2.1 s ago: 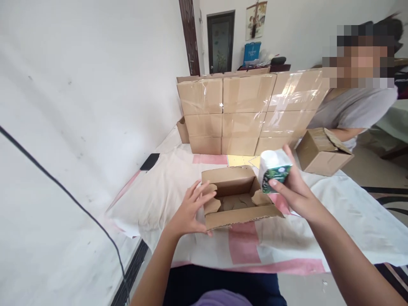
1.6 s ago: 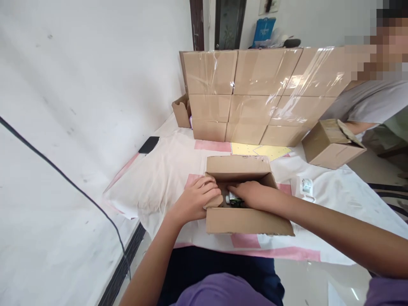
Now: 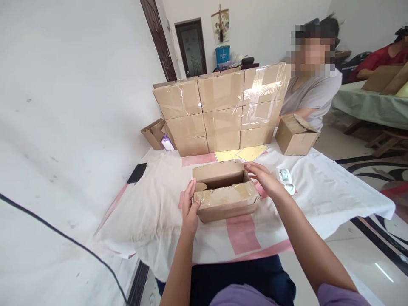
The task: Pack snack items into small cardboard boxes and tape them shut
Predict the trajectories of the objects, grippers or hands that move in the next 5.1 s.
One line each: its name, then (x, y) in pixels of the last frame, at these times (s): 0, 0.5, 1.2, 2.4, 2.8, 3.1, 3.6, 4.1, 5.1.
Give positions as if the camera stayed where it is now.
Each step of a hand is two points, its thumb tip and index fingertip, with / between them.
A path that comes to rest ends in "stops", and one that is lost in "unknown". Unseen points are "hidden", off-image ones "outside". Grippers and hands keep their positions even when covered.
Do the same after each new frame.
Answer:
left hand: (197, 199)/(192, 182) (196, 202)/(192, 186) (220, 199)/(223, 185) (296, 197)/(290, 175) (294, 195)/(290, 176) (293, 194)/(291, 176) (297, 198)/(292, 175) (249, 208)/(253, 205) (206, 186)/(209, 186)
right hand: (247, 165)/(241, 165) (254, 182)/(247, 179) (288, 181)/(287, 186) (293, 185)/(295, 189) (294, 192)/(294, 199) unknown

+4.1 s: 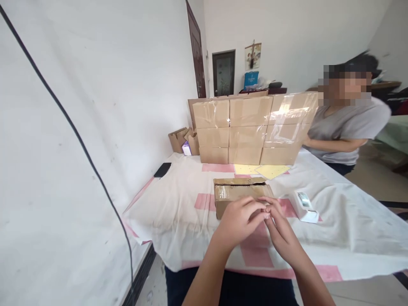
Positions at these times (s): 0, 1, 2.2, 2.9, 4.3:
left hand: (267, 212)/(271, 211) (226, 189)/(228, 189) (225, 186)/(225, 179) (224, 189)/(227, 186) (227, 182)/(228, 184)
right hand: (263, 213)/(256, 208) (239, 193)/(235, 188) (239, 191)/(237, 186) (248, 199)/(247, 186) (249, 200)/(248, 186)

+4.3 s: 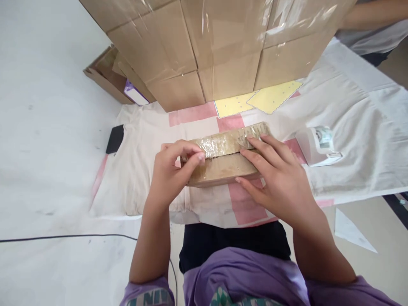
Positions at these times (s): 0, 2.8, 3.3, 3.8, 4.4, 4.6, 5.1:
small cardboard box with worn taped flaps: (226, 158) hidden hidden (351, 54) stops
left hand: (200, 156)/(201, 159) (187, 145)/(182, 134) (195, 152)/(188, 134) (150, 136)/(132, 129) (138, 100)/(109, 96) (126, 95)/(101, 95) (116, 83)/(99, 73)

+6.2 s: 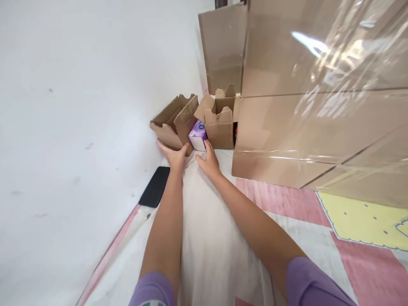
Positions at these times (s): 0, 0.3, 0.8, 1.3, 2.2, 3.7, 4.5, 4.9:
long brown cardboard box: (175, 124) (174, 125) (117, 174) outside outside hidden outside hidden
purple and white soft pack: (198, 135) (196, 138) (191, 209) hidden outside hidden outside outside
left hand: (188, 145)/(157, 139) (185, 147)/(160, 139) (135, 224)/(112, 203) outside/(293, 260) outside/(285, 257) outside outside/(302, 281) outside
right hand: (196, 156)/(202, 140) (195, 157)/(196, 141) (223, 262)/(152, 276) unknown

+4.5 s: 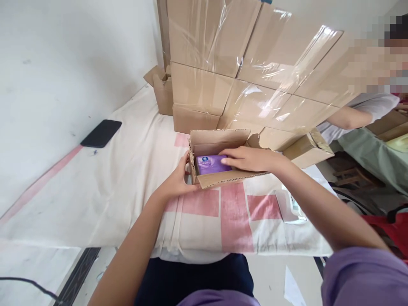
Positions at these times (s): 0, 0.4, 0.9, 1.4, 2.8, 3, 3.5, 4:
long brown cardboard box: (226, 159) (222, 159) (222, 175) (223, 171) (218, 175) stops
left hand: (203, 186)/(192, 148) (202, 183)/(195, 156) (198, 185)/(188, 154) (198, 180)/(198, 172) unknown
right hand: (227, 161)/(224, 159) (276, 170)/(241, 162) (256, 173)/(244, 165) (259, 172)/(243, 168) (304, 210)/(301, 217) (302, 208)/(304, 220) (308, 219)/(316, 237) (294, 226)/(297, 239)

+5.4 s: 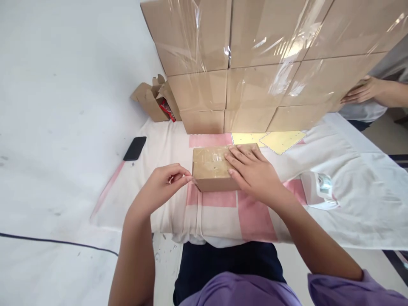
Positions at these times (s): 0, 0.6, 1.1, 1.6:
left hand: (192, 176)/(192, 182) (204, 156)/(202, 154) (201, 165)/(195, 147) (201, 176)/(204, 176)
right hand: (232, 167)/(226, 153) (232, 167)/(227, 155) (247, 183)/(257, 140) unknown

